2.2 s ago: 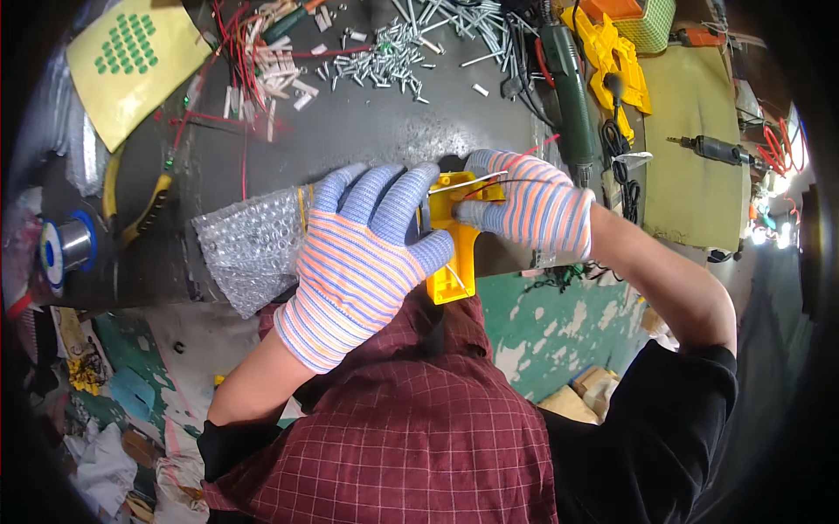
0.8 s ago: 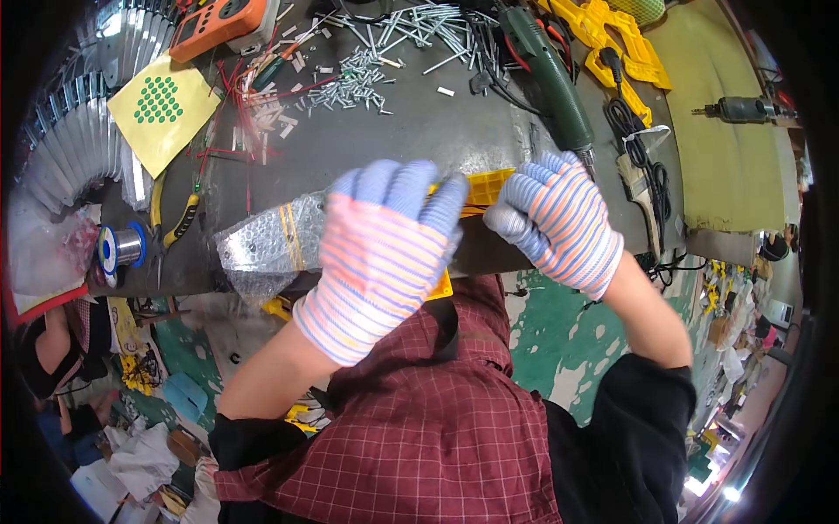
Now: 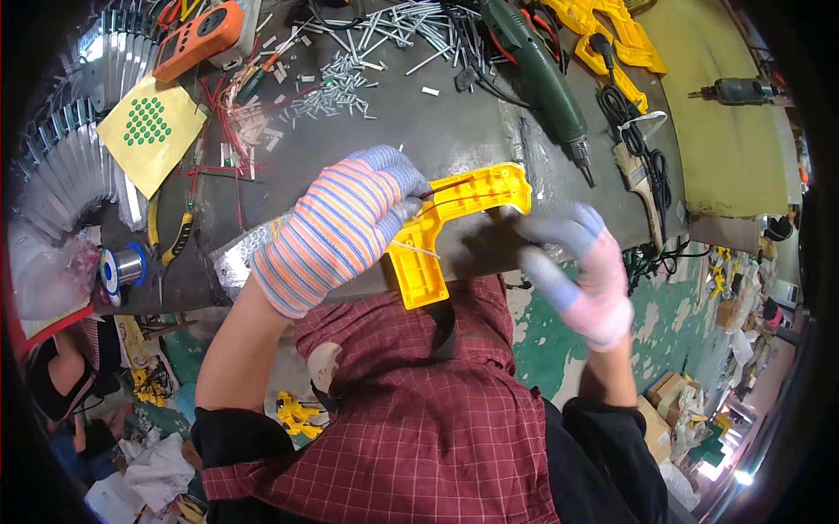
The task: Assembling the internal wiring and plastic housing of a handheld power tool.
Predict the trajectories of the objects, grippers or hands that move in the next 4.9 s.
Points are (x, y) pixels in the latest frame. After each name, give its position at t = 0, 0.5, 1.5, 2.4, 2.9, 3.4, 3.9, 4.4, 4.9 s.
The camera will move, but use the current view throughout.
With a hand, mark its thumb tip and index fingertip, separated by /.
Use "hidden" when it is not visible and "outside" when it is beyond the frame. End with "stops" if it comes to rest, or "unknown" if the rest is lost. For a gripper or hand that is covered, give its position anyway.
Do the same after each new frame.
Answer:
yellow tool housing with wires and bubble-wrapped nozzle: (414, 229) (416, 238) (396, 221) (390, 230) (386, 231) (401, 235) (419, 232) (418, 242) (418, 247)
left hand: (408, 207)/(417, 191) (406, 217)/(408, 197) (358, 174)/(350, 162) (378, 187)/(379, 182) (377, 182)/(378, 178) (386, 208)/(390, 189) (405, 197)/(400, 182) (395, 198)/(394, 188) (404, 201)/(400, 189)
right hand: (526, 268)/(531, 229) (456, 215)/(461, 197) (429, 218)/(426, 207) (394, 201)/(396, 194) (391, 205)/(395, 199) (438, 199)/(406, 167) (434, 184)/(455, 199) (427, 213)/(441, 217) (437, 190)/(442, 179)

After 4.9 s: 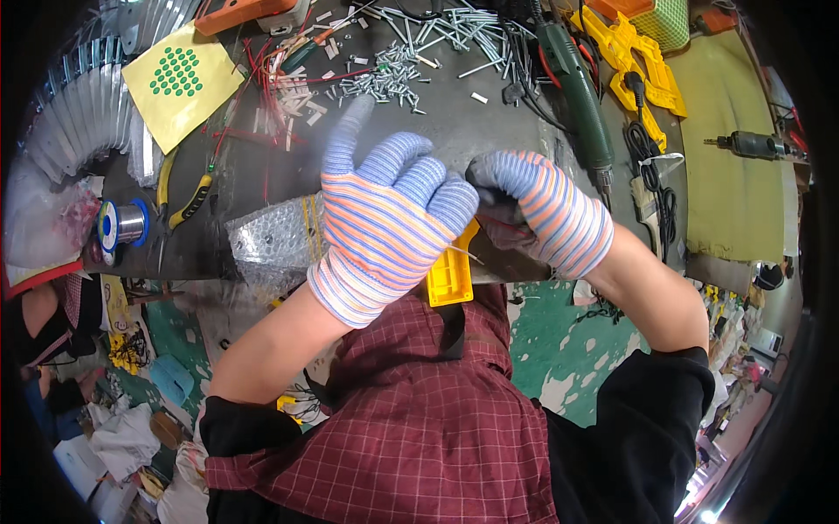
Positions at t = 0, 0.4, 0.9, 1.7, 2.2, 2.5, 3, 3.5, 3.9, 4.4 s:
yellow tool housing with wires and bubble-wrapped nozzle: (455, 246) (458, 232) (458, 230) (456, 248) (449, 223) (451, 228) (450, 227) (441, 226) (447, 229) (429, 213)
small white insulating sleeve: hidden hidden hidden hidden (499, 154) (486, 164) (482, 163) (450, 184) (419, 172) (384, 159)
left hand: (448, 200)/(449, 187) (448, 193)/(442, 174) (451, 198)/(444, 179) (466, 212)/(460, 193) (447, 181)/(444, 170) (445, 182)/(443, 174) (448, 185)/(447, 172) (443, 196)/(427, 176) (428, 202)/(416, 187) (397, 269)/(368, 182)
right hand: (482, 194)/(486, 184) (484, 188)/(485, 168) (484, 185)/(479, 167) (338, 118)/(330, 105) (513, 163)/(510, 151) (496, 173)/(497, 163) (487, 174)/(486, 153) (468, 187)/(461, 176) (452, 200)/(443, 185) (663, 207)/(676, 201)

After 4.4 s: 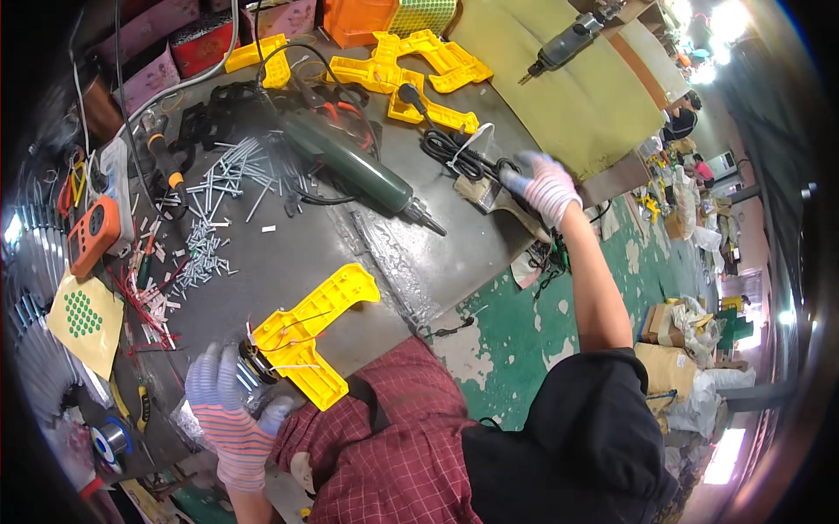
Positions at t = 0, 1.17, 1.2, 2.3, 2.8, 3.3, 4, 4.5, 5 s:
yellow tool housing with wires and bubble-wrapped nozzle: (282, 343) (248, 343) stops
bundled black power cord with plug: hidden (514, 199) (491, 204) (350, 306) (331, 328) (326, 306) (360, 275) (346, 286) (345, 289)
left hand: (289, 394)/(228, 346) (430, 447)/(427, 380) (406, 417)/(401, 358) (361, 418)/(369, 398) (271, 406)/(261, 389) (243, 411)/(250, 402) (166, 321)/(162, 310) (274, 395)/(254, 387) (282, 397)/(270, 389)
right hand: (508, 175)/(522, 157) (548, 159)/(476, 101) (530, 165)/(455, 109) (303, 430)/(308, 413) (296, 413)/(292, 418) (308, 402)/(308, 391) (336, 361)/(333, 350) (319, 370)/(325, 360) (319, 373)/(319, 357)

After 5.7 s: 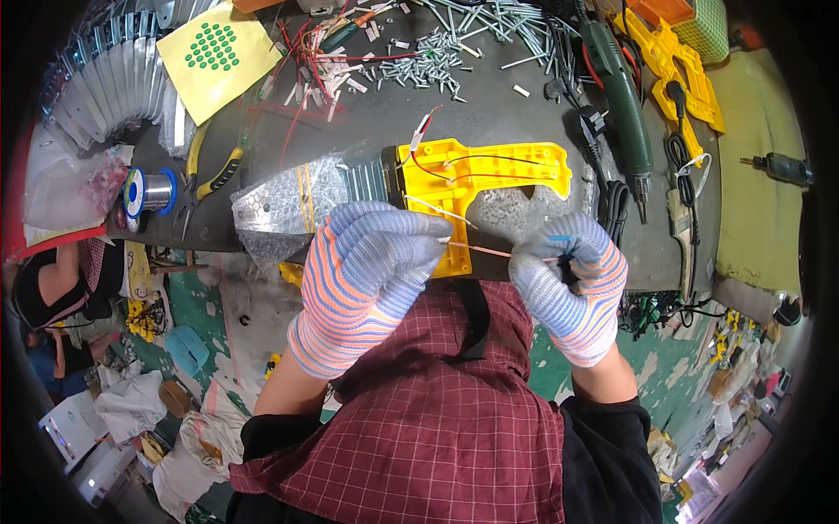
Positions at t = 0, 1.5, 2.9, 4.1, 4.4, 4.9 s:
yellow tool housing with wires and bubble-wrapped nozzle: (430, 177) (430, 177) (445, 167) stops
small white insulating sleeve: (444, 241) (502, 263) hidden hidden hidden hidden
left hand: (428, 254)/(433, 249) (462, 260)/(450, 250) (430, 216)/(435, 189) (448, 215)/(451, 192) (443, 204)/(445, 189) (450, 203)/(446, 189)
right hand: (509, 271)/(527, 251) (505, 277)/(501, 266) (488, 187)/(494, 160) (468, 203)/(476, 206) (512, 198)/(511, 179) (518, 182)/(517, 175)

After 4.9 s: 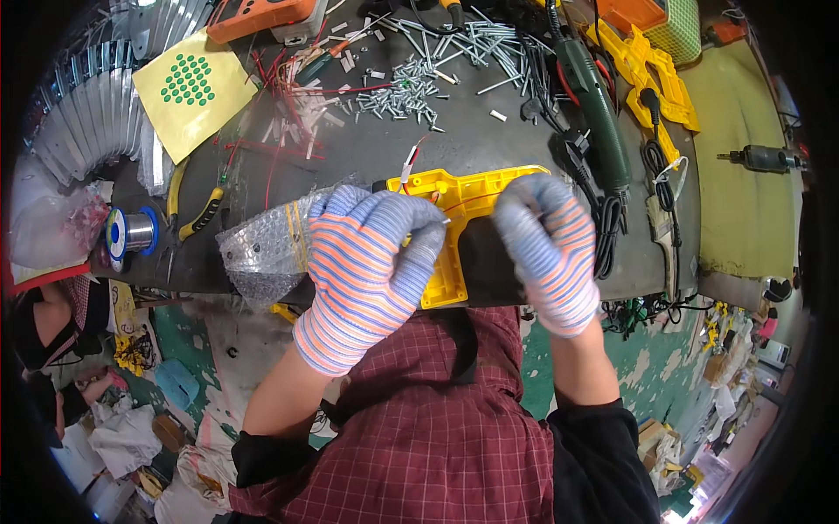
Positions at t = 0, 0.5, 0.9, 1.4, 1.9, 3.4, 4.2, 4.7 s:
yellow tool housing with wires and bubble-wrapped nozzle: (426, 199) (433, 202) (430, 199) (428, 195) (426, 195) (424, 205) (440, 206) (449, 214)
bundled black power cord with plug: (607, 225) (609, 228) (606, 227) (605, 226) (606, 229) (608, 222) (617, 232) (625, 239)
small white insulating sleeve: hidden hidden hidden hidden hidden hidden (509, 269) (511, 248)
left hand: (434, 236)/(429, 223) (429, 225)/(425, 215) (438, 227)/(431, 215) (440, 230)/(437, 215) (440, 240)/(437, 219) (432, 251)/(441, 244) (431, 250)/(433, 247) (418, 252)/(430, 252)
right hand: (501, 212)/(499, 204) (494, 234)/(487, 220) (473, 226)/(466, 219) (467, 228)/(464, 218) (473, 239)/(472, 211) (474, 254)/(463, 238) (528, 272)/(518, 253) (525, 252)/(511, 244)

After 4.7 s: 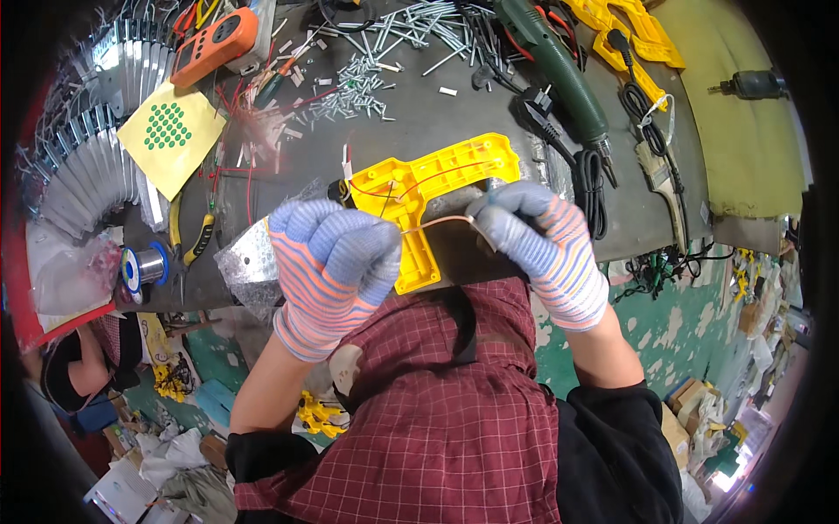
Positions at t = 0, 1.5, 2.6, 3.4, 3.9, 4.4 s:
yellow tool housing with wires and bubble-wrapped nozzle: (389, 199) (395, 204) (400, 229) stops
bundled black power cord with plug: (589, 190) (576, 168) (537, 257) (523, 259) (520, 258) (534, 255)
left hand: (382, 241)/(385, 239) (420, 163)/(417, 151) (446, 177)/(448, 175) (441, 178)/(430, 165) (439, 175)/(431, 164) (437, 181)/(434, 171)
right hand: (484, 223)/(474, 217) (436, 161)/(451, 153) (496, 174)/(465, 145) (485, 175)/(469, 140) (477, 154)/(487, 135) (483, 168)/(496, 166)

